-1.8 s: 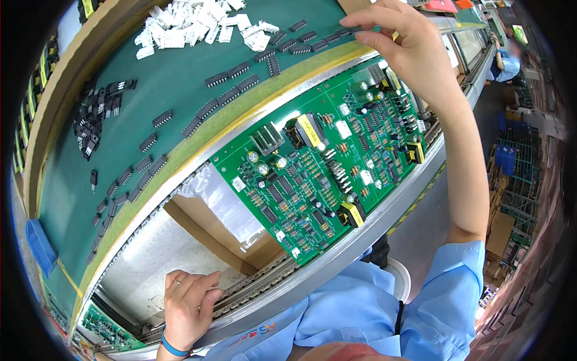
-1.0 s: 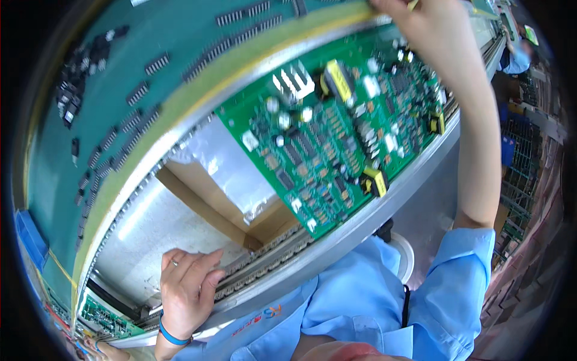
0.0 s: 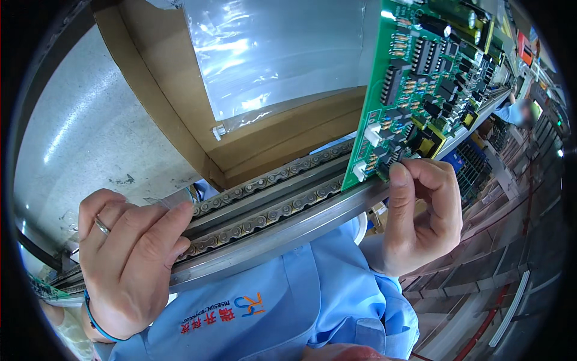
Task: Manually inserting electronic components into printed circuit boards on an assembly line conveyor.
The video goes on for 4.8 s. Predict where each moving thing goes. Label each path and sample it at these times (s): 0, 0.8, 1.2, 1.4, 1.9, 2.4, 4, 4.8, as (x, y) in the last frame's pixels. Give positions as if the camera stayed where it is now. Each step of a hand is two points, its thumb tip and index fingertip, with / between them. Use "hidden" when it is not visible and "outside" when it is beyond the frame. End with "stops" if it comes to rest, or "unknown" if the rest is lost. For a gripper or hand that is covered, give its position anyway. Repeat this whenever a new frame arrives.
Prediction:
small black IC chip: (394, 163) (391, 158) (387, 155) (383, 155) (373, 148) (331, 138) (331, 138) hidden
green circuit board: (437, 86) (437, 86) (437, 86) (437, 86) (437, 86) (437, 86) (502, 102) (522, 121)
left hand: (178, 248)/(176, 205) (175, 248)/(174, 212) (180, 246)/(179, 208) (175, 247)/(177, 210) (169, 241)/(169, 204) (72, 177)/(68, 146) (510, 138)/(456, 43) (508, 114)/(487, 70)
right hand: (389, 163)/(402, 166) (391, 161)/(402, 167) (389, 159)/(399, 167) (389, 160)/(398, 164) (395, 186)/(396, 159) (275, 219)/(263, 195) (479, 107)/(496, 107) (490, 114)/(500, 115)

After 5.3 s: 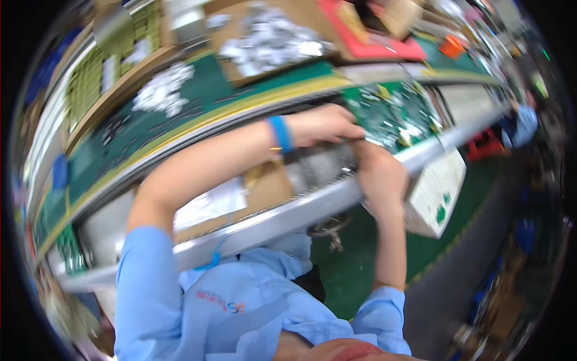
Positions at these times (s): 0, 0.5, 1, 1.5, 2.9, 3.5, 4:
green circuit board: (392, 113) (414, 112) (437, 110) (418, 115) (349, 112) stops
green circuit board: (70, 250) (70, 250) (89, 240) (113, 219) (163, 197) stops
white plastic connector: hidden hidden hidden hidden hidden (140, 156) (163, 180)
left hand: (367, 136)/(366, 133) (98, 194)/(100, 179) (67, 264)/(69, 265) (77, 255)/(75, 248) (154, 92)/(154, 93) (131, 167)/(139, 156) (158, 191)/(152, 181)
right hand: (368, 155)/(365, 150) (403, 129)/(406, 125) (433, 132)/(435, 128) (404, 117)/(403, 110) (225, 151)/(227, 147) (212, 98)/(216, 93) (206, 65)/(209, 59)

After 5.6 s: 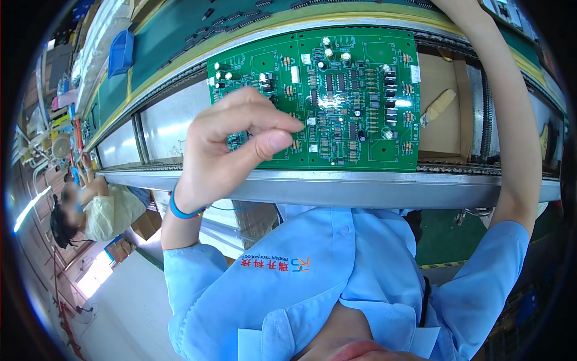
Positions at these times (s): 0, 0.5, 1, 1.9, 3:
white plastic connector: hidden (292, 130) (304, 134) (304, 127) (304, 127)
white plastic connector: hidden hidden (453, 114) (424, 134) (441, 139)
left hand: (283, 137)/(291, 123) (288, 142)/(291, 119) (296, 143)/(303, 121) outside (182, 10)/(182, 5)
right hand: outside outside (450, 118)/(441, 96) (422, 130)/(430, 119) outside

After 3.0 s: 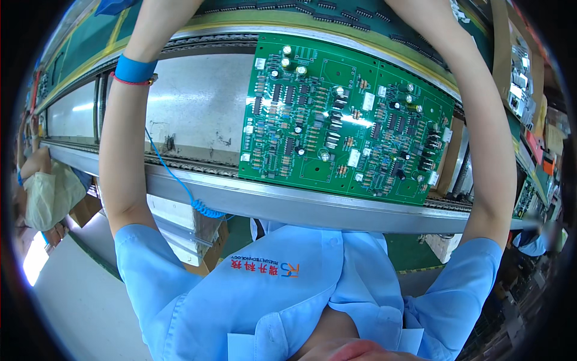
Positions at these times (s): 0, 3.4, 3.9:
left hand: outside (256, 79)/(247, 72) (259, 76)/(251, 71)

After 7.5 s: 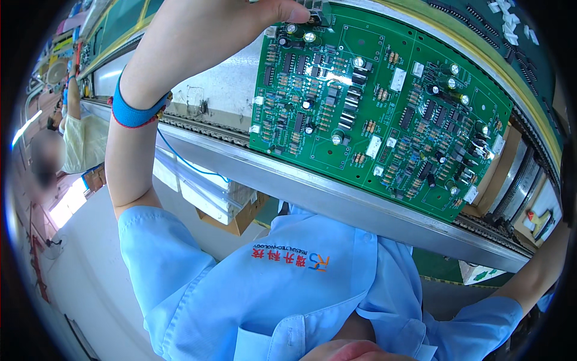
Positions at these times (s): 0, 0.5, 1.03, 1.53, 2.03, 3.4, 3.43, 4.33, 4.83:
finned aluminium heat sink: hidden hidden hidden (506, 33) (497, 25) (472, 81) (471, 78) (480, 75) (480, 75)
left hand: (301, 21)/outside (298, 24)/(319, 1) (331, 20)/outside (413, 5)/outside (420, 15)/outside (215, 15)/outside (215, 15)/outside unknown

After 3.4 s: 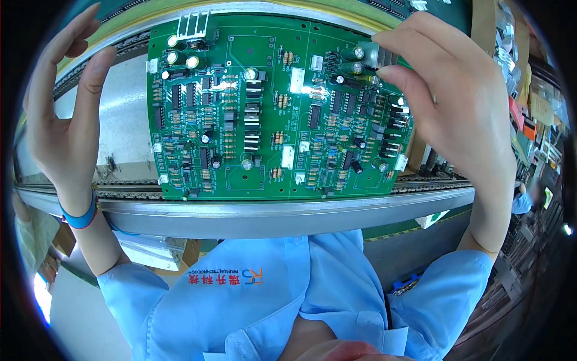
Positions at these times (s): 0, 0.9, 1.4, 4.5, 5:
finned aluminium heat sink: (379, 56) (389, 50) stops

